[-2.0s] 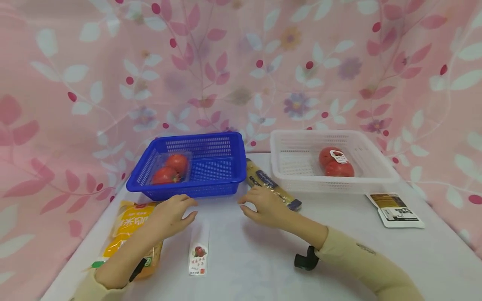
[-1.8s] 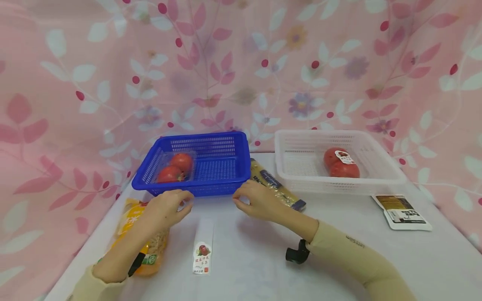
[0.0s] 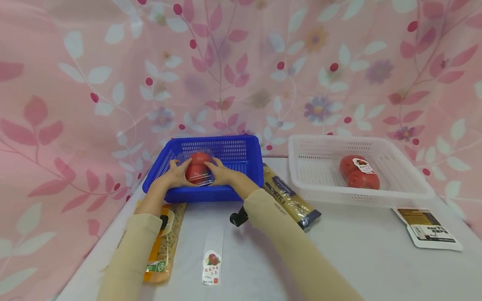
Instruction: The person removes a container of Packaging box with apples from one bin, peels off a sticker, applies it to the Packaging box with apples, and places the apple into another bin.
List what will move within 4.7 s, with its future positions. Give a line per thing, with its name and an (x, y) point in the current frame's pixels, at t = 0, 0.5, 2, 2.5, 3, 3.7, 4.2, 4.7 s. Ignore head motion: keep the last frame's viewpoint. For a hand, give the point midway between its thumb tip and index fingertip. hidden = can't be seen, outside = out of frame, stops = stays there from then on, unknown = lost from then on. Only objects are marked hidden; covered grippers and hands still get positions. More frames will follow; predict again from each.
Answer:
clear plastic box of red apples: (199, 168) (201, 167) (199, 162) (197, 155) (209, 155) (245, 177) (272, 216) (280, 243)
right hand: (203, 174) (204, 173) (200, 167) (201, 160) (215, 160) (262, 194) (293, 241) (300, 269)

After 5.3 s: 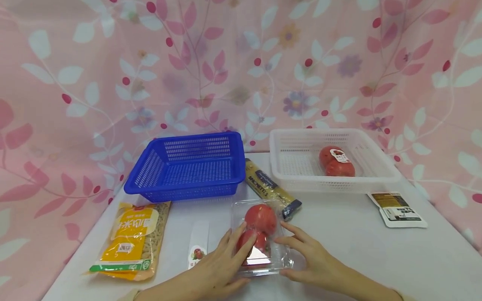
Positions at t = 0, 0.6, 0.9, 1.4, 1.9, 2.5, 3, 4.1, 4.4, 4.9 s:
printed fruit label sticker: (197, 255) (197, 255) (197, 255) (197, 255) (200, 259) (203, 256) (209, 247) (251, 233) (258, 242) (262, 250)
white sticker backing strip: (199, 243) (199, 243) (199, 243) (199, 243) (203, 247) (206, 242) (208, 235) (240, 218) (246, 226) (247, 235)
left hand: (250, 259) (242, 258) (201, 243) (197, 248) (200, 248) (202, 248) (206, 242) (244, 234) (255, 239) (262, 244)
right hand: (276, 259) (276, 260) (277, 252) (278, 251) (278, 257) (278, 259) (279, 259) (264, 232) (250, 228) (248, 234)

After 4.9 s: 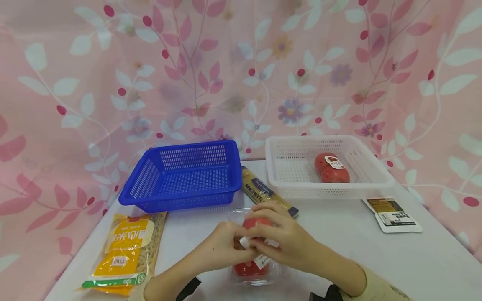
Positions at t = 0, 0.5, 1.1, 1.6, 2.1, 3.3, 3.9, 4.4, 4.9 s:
printed fruit label sticker: (261, 258) (264, 261) (258, 245) (257, 249) (250, 249) (243, 249) (257, 240) (264, 233) (263, 231)
white sticker backing strip: (246, 242) (246, 241) (248, 230) (249, 237) (249, 219) (232, 227) (199, 248) (195, 265) (192, 267)
left hand: (261, 252) (258, 249) (246, 225) (247, 226) (242, 221) (222, 214) (194, 231) (196, 249) (194, 262)
right hand: (246, 242) (246, 246) (250, 240) (246, 240) (247, 243) (251, 246) (256, 232) (261, 220) (259, 218)

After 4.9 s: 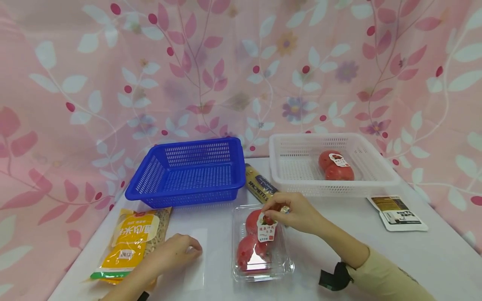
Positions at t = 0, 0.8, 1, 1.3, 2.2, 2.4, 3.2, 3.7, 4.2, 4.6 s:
printed fruit label sticker: (266, 227) (261, 231) (261, 231) (261, 231) (260, 232) (261, 233) stops
white sticker backing strip: (197, 262) (196, 252) (196, 249) (196, 245) stops
left hand: (198, 257) (226, 246) (240, 248) (257, 255) (259, 260) (259, 261) (252, 261) (249, 266) (241, 258) (239, 254)
right hand: (262, 215) (253, 221) (253, 220) (253, 219) (251, 219) (252, 219) (255, 242) (260, 257) (265, 241) (270, 238)

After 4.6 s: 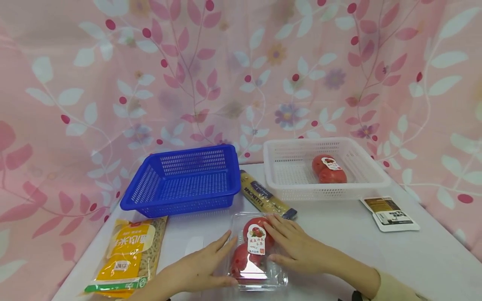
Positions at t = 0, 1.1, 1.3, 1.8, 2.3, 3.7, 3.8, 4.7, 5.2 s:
clear plastic box of red apples: (256, 251) (257, 250) (257, 250) (260, 237) (269, 206) (290, 153) (289, 153) (293, 165) (296, 167)
printed fruit label sticker: (256, 240) (256, 239) (256, 239) (260, 224) (269, 194) (290, 144) (290, 144) (294, 157) (296, 160)
left hand: (235, 259) (248, 264) (250, 262) (253, 248) (262, 216) (286, 157) (287, 157) (293, 167) (293, 171)
right hand: (266, 241) (264, 263) (263, 262) (266, 247) (275, 214) (294, 155) (295, 155) (299, 165) (300, 169)

